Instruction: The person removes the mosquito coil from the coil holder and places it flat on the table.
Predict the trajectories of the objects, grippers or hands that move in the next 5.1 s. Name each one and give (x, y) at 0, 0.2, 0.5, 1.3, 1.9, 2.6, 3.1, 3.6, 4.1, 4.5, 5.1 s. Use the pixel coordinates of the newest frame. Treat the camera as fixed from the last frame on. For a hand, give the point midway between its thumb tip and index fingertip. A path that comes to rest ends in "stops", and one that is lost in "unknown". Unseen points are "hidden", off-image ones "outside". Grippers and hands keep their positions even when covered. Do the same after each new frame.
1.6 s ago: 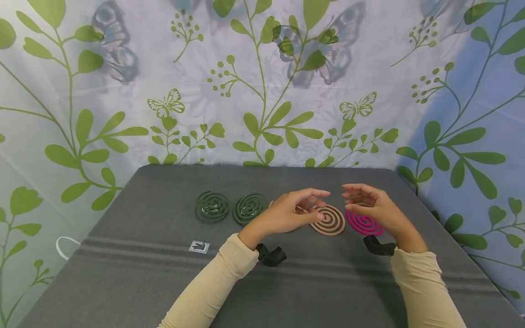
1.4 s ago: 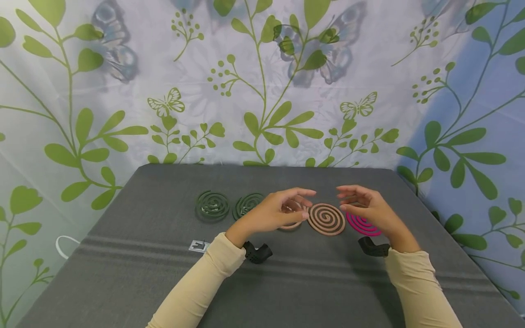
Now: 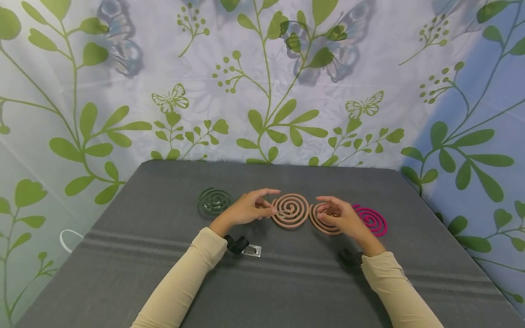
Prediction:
tan mosquito coil: (290, 210) (290, 210) (289, 209) (288, 209) (288, 209) (289, 204) (289, 199) (287, 203) (283, 216) (281, 225) (284, 231)
left hand: (282, 202) (281, 203) (281, 205) (278, 206) (279, 205) (277, 202) (277, 197) (275, 201) (272, 214) (270, 223) (272, 228)
right hand: (321, 207) (318, 207) (311, 206) (305, 212) (306, 212) (307, 206) (308, 200) (306, 204) (304, 214) (303, 222) (304, 227)

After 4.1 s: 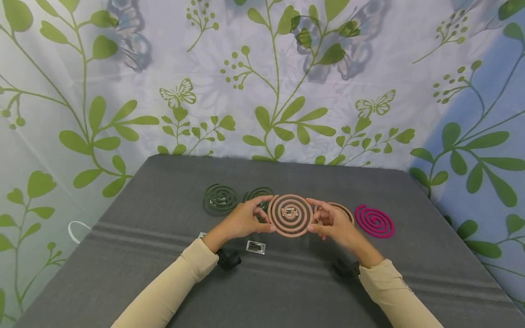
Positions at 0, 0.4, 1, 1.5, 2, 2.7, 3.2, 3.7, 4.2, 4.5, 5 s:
tan mosquito coil: (290, 215) (288, 225) (290, 230) (290, 237) (289, 242) stops
left hand: (278, 213) (276, 222) (278, 227) (279, 234) (277, 236) (275, 240) (274, 241) (273, 241) (270, 235) (265, 225) (261, 201)
right hand: (311, 213) (309, 222) (310, 226) (310, 234) (309, 239) (309, 240) (309, 240) (309, 239) (307, 232) (303, 226) (290, 215)

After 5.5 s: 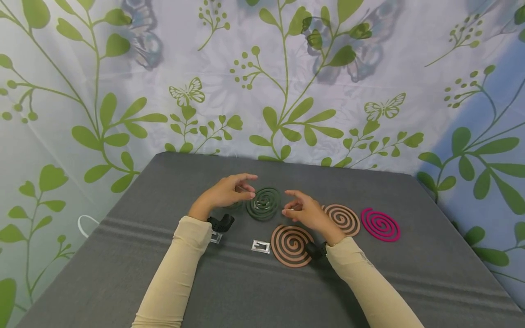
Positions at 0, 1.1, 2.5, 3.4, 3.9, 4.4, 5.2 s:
dark green mosquito coil: (263, 203) (263, 202) (265, 195) (273, 187) (281, 189) (289, 197) (297, 211)
left hand: (259, 188) (251, 191) (253, 190) (262, 185) (269, 185) (277, 194) (285, 208)
right hand: (287, 202) (281, 203) (282, 198) (292, 191) (302, 192) (310, 200) (318, 211)

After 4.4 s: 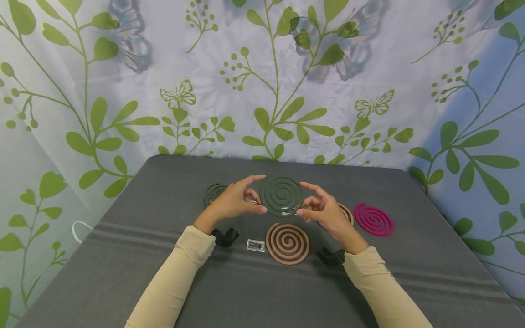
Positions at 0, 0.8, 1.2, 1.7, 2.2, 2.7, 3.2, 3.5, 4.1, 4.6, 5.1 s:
dark green mosquito coil: (281, 196) (289, 209) (296, 214) (307, 220) (316, 225) (325, 234) (330, 242) (332, 247) (335, 252) stops
left hand: (269, 193) (277, 207) (285, 211) (294, 217) (304, 222) (313, 231) (318, 239) (319, 245) (320, 251) stops
right hand: (303, 198) (310, 209) (317, 214) (325, 219) (335, 223) (344, 231) (350, 239) (351, 241) (354, 246) (355, 246) (353, 241)

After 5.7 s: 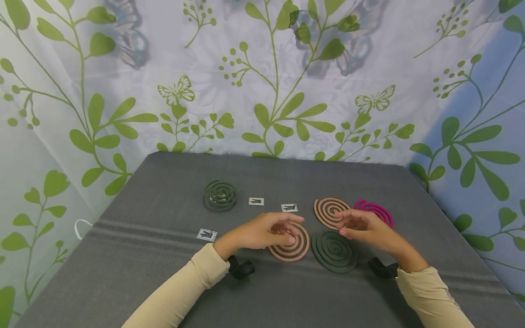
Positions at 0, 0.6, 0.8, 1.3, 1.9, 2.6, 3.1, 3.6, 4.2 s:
left hand: (302, 231) (278, 204) (267, 196) (234, 179) (214, 177) (204, 181) (207, 188) (209, 192) (208, 193)
right hand: (340, 225) (325, 216) (318, 213) (301, 207) (280, 202) (263, 199) (251, 198) (244, 196) (237, 191)

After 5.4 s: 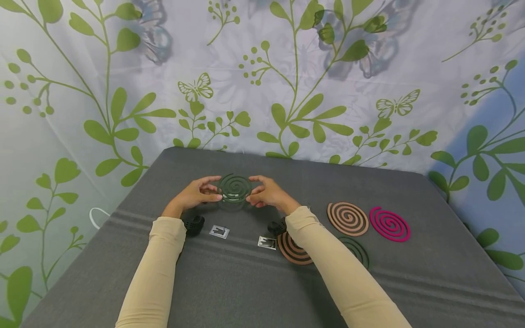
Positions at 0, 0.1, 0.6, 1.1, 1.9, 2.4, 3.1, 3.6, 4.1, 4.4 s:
dark green mosquito coil: (234, 189) (235, 188) (237, 185) (244, 182) (258, 183) (270, 189) (290, 197) (300, 205) (313, 213) (324, 216)
left hand: (223, 188) (224, 187) (227, 185) (232, 181) (246, 180) (258, 186) (280, 194) (291, 202) (304, 210) (315, 213)
right hand: (251, 189) (251, 189) (254, 186) (263, 183) (278, 186) (290, 192) (309, 200) (320, 207) (334, 213) (343, 218)

